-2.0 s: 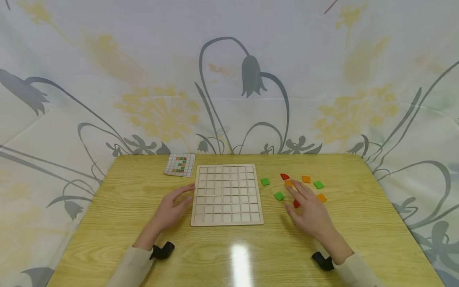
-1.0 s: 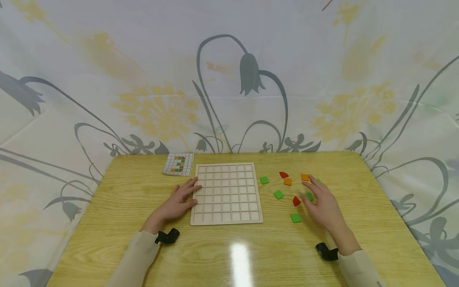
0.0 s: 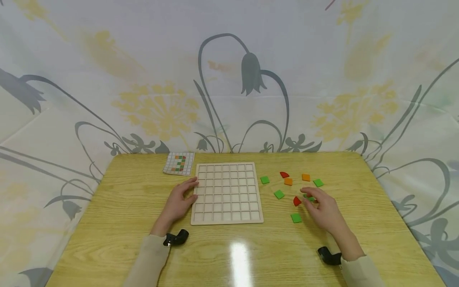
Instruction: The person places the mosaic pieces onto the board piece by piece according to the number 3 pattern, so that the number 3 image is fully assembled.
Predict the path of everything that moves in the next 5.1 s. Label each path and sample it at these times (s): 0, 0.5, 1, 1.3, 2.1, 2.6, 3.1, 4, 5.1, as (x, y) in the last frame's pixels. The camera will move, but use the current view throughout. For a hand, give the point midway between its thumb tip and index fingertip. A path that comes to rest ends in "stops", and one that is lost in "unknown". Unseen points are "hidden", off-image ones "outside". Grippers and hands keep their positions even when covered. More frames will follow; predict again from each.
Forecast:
red quarter-circle tile: (297, 201) (297, 201) (297, 201) (297, 202) (297, 201) (301, 203) (299, 199) (273, 188) (239, 172)
right hand: (303, 195) (300, 203) (300, 201) (297, 201) (294, 201) (297, 200) (296, 198) (275, 186) (241, 169)

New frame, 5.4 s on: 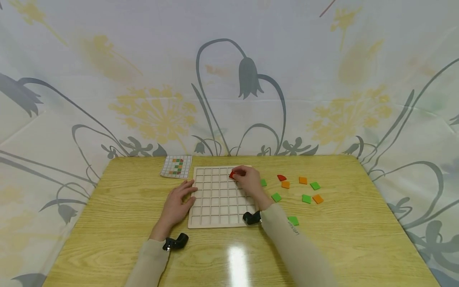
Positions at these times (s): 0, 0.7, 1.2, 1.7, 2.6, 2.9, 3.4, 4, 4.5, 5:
right hand: (234, 173) (233, 175) (233, 175) (236, 174) (259, 174) (261, 178) (263, 181) stops

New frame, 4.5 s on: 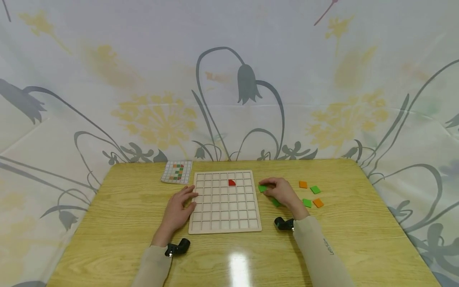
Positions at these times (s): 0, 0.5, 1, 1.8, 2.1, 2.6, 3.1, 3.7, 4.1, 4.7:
green square tile: (263, 188) (263, 189) (263, 186) (253, 183) (250, 182) (242, 181) (236, 181) (226, 183) stops
right hand: (263, 187) (262, 187) (262, 184) (254, 183) (250, 182) (242, 181) (236, 182) (226, 181) stops

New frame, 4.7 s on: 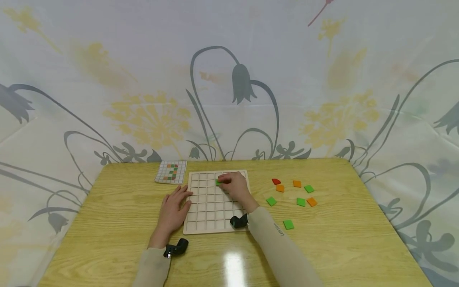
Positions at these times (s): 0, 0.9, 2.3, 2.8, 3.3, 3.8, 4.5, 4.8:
right hand: (220, 183) (220, 182) (254, 177) (277, 183) (279, 188) stops

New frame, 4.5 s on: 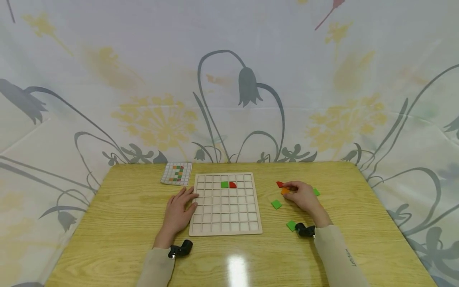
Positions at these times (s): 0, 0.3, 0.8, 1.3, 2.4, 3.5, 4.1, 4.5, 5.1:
orange square tile: (285, 191) (285, 191) (277, 186) (251, 185) (218, 184) stops
right hand: (285, 189) (285, 190) (276, 186) (250, 186) (217, 184) (217, 185) (219, 183) (224, 181) (245, 180)

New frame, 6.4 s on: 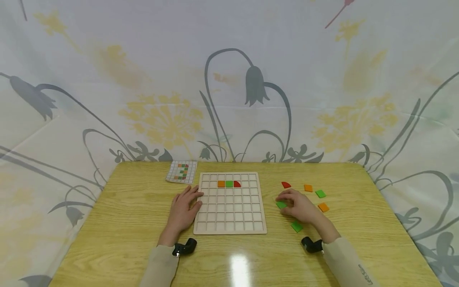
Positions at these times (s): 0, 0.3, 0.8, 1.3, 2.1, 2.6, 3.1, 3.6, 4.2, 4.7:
green square tile: (281, 205) (282, 205) (283, 204) (272, 196) (252, 192) (242, 190) (238, 191) stops
right hand: (279, 205) (281, 206) (280, 204) (271, 196) (251, 192) (241, 191) (236, 192) (237, 192) (242, 191) (255, 189)

